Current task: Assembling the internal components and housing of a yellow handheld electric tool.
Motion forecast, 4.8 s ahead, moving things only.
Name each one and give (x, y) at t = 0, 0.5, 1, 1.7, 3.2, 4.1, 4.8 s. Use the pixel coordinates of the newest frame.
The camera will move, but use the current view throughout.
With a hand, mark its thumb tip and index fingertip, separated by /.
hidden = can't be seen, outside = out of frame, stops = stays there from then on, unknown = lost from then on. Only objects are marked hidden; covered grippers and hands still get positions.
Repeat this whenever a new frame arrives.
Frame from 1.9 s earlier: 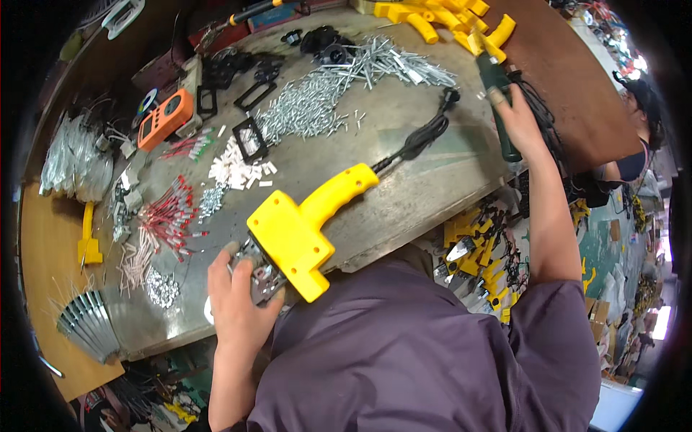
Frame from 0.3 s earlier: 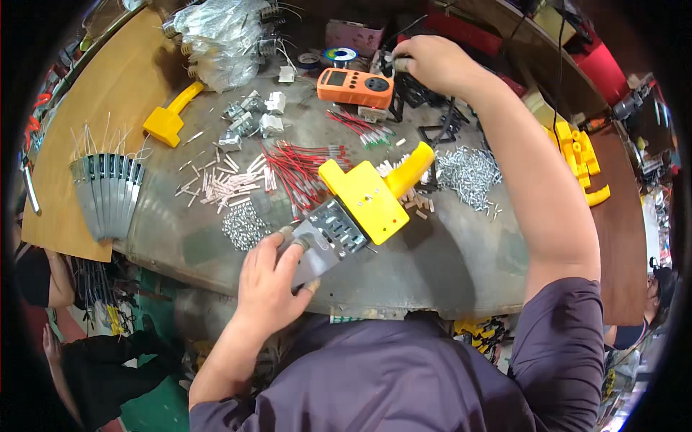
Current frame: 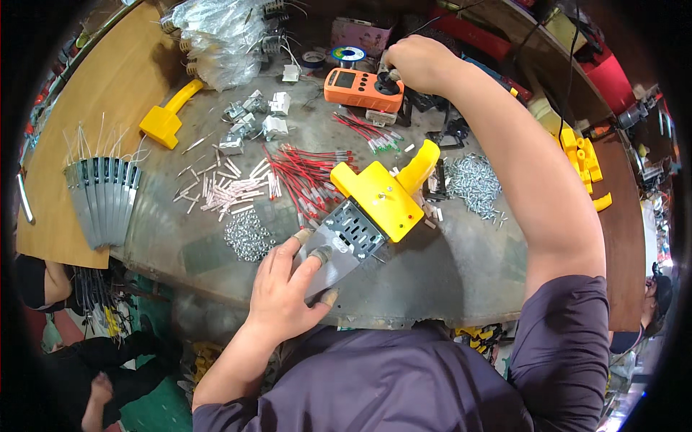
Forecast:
yellow corded welding tool: (381, 201) (380, 198) (374, 197) (397, 206) (374, 201) stops
black round dial knob: hidden hidden hidden (410, 251) (386, 188) (375, 190) (379, 192)
left hand: (323, 293)/(318, 260) (318, 292)/(313, 261) (310, 285)/(311, 251) (389, 280)/(376, 236) (350, 273)/(350, 241) (345, 267)/(346, 238) (341, 270)/(342, 237)
right hand: (401, 71)/(400, 66) (390, 59)/(392, 46) (510, 150)/(511, 143) (435, 254)/(426, 235) (408, 194)/(389, 178) (398, 207)/(382, 200) (400, 195)/(381, 188)

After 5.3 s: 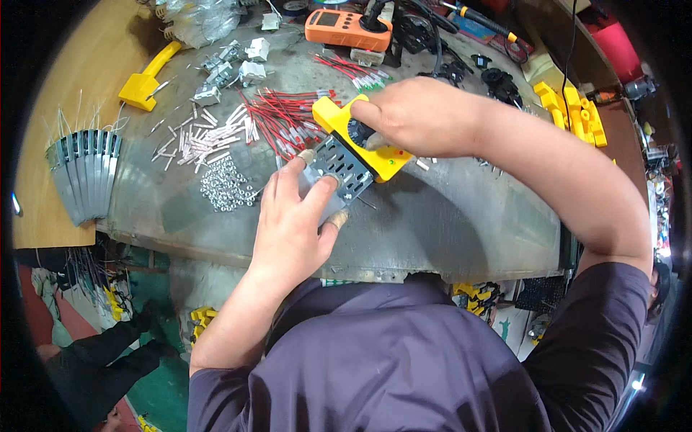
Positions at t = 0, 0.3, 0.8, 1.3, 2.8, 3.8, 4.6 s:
yellow corded welding tool: (363, 140) (362, 139) (381, 146) (391, 215) (414, 230) stops
black round dial knob: (362, 132) (366, 131) (379, 136) (388, 205) (416, 215) (412, 221) (413, 220)
sheet of green dot stickers: (337, 282) (337, 282) (337, 282) (337, 282) (320, 298) (345, 284) (345, 284)
left hand: (330, 220)/(331, 182) (330, 219)/(326, 185) (334, 225)/(320, 181) (410, 209)/(433, 166) (316, 317)/(283, 289) (364, 264)/(361, 204) (354, 265)/(362, 214)
right hand: (383, 133)/(376, 115) (373, 125)/(383, 89) (484, 12)/outside (554, 188)/(547, 188) (342, 312)/(325, 305) (443, 197)/(434, 170) (456, 244)/(453, 224)

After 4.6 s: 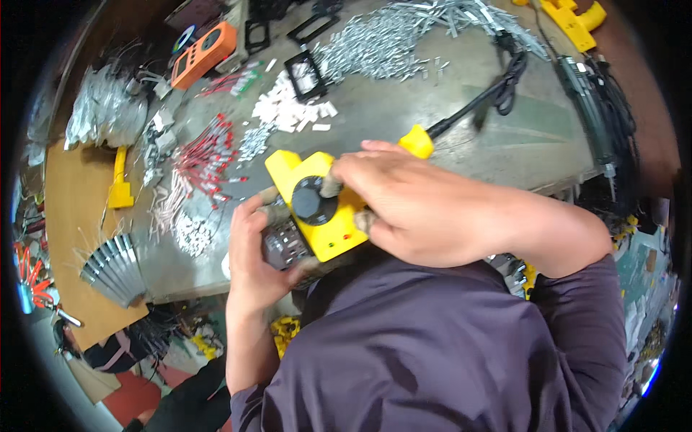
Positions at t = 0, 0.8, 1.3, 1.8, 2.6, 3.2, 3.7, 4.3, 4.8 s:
yellow corded welding tool: (321, 207) (304, 292) (216, 337) (234, 362) (280, 385) (292, 387) hidden hidden hidden
black round dial knob: (315, 200) (237, 299) (210, 338) hidden hidden hidden hidden hidden hidden
metal heating plate with wires: hidden hidden hidden hidden hidden hidden hidden (136, 253) (297, 234)
left hand: (313, 256)/(276, 215) (275, 315)/(270, 337) (245, 341)/(200, 326) (250, 354)/(231, 334) (281, 396)/(272, 391) (322, 391)/(321, 389) (131, 294)/(115, 307) (159, 281)/(120, 284) (298, 269)/(278, 238)
right hand: (368, 207)/(350, 186) (570, 139)/(588, 125) (373, 157)/(295, 131) (232, 345)/(199, 346) (220, 274)/(191, 258) (227, 294)/(199, 268) (288, 279)/(244, 265) (307, 29)/(324, 20) (336, 46)/(338, 27)

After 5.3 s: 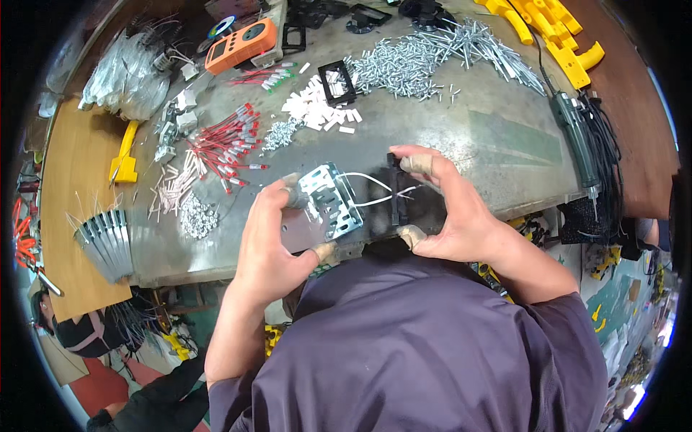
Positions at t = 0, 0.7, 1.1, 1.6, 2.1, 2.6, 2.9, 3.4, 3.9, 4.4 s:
metal heating plate with wires: (314, 211) (327, 215) (322, 218) (328, 215) (325, 215) (354, 194) stops
black rectangular spacer frame: (395, 190) (349, 209) (345, 215) (348, 214) (346, 207) (358, 203) (366, 201) (381, 197) stops
yellow housing half with dial holes: hidden hidden hidden hidden (544, 12) (333, 216) (306, 207) (219, 186) (234, 208) (271, 199)
plain yellow housing half: hidden outside outside (490, 6) outside (381, 170) (322, 161) (579, 56) (565, 67) (565, 67)
left hand: (317, 244)/(293, 195) (360, 240)/(336, 171) (350, 240)/(329, 172) (358, 245)/(339, 180) (357, 243)/(322, 170) (282, 162)/(393, 167) (271, 192)/(318, 158) (175, 223)/(206, 157) (193, 229)/(230, 183) (233, 205)/(243, 167)
right hand: (408, 234)/(406, 164) (372, 209)/(369, 190) (444, 60)/(430, 43) (516, 36)/(508, 29) (573, 78)/(561, 64) (514, 193)/(484, 181) (378, 277)/(388, 233) (573, 76)/(586, 91) (501, 27)/(496, 24) (439, 41)/(436, 32)

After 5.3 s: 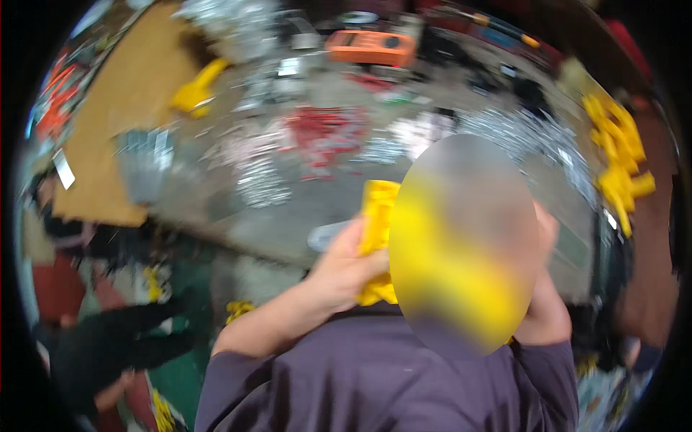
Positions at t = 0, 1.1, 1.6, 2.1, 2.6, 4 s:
dark green electric screwdriver: (612, 264) (612, 264) (612, 264) (612, 264) (612, 264) (602, 240)
metal heating plate with wires: (330, 237) (330, 237) (330, 237) (370, 239) (412, 250) (398, 253)
black rectangular spacer frame: (454, 253) (454, 253) (454, 253) (454, 262) (434, 247) (424, 255)
yellow housing half with dial holes: (381, 240) (401, 218) (400, 211) (534, 233) (473, 246) (452, 251)
long silver screw: hidden (470, 234) (489, 244) (504, 252) (441, 270) hidden
left hand: (401, 248)/(407, 217) (402, 222)/(414, 191) (403, 214)/(410, 186) (451, 284)/(470, 205) (425, 276)/(441, 207) (412, 289)/(429, 210)
right hand: (458, 233)/(463, 210) (476, 243)/(505, 230) (577, 213)/(518, 176) (556, 281)/(560, 222) (519, 269)/(510, 227) (593, 260)/(613, 249)

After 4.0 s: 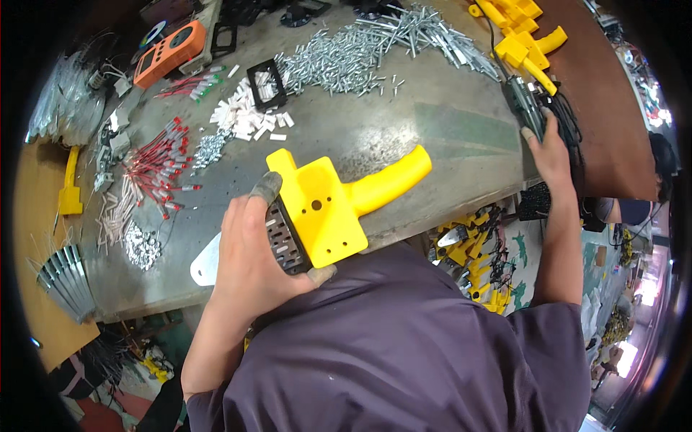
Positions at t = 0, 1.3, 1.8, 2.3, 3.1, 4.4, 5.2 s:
dark green electric screwdriver: (527, 108) (430, 119) (428, 122) (430, 123) (428, 122) (479, 158) (449, 171)
metal heating plate with wires: (276, 240) (276, 241) (276, 241) (276, 241) (288, 239) (251, 235) (251, 235)
black rectangular spacer frame: (294, 232) (288, 229) (288, 229) (288, 229) (295, 225) (291, 217) (291, 217)
yellow housing half with dial holes: (322, 211) (316, 209) (316, 209) (316, 209) (322, 206) (317, 195) (317, 195)
left hand: (316, 266)/(274, 182) (148, 237)/(128, 220) (261, 222)/(236, 188) (269, 217)/(250, 176) (266, 215)/(261, 195) (143, 273)/(125, 262) (279, 255)/(274, 229)
right hand: (526, 131)/(545, 112) (488, 90)/(466, 84) (491, 92)/(462, 84) (488, 96)/(464, 91) (490, 94)/(463, 88) (540, 132)/(499, 114) (500, 136)/(473, 135)

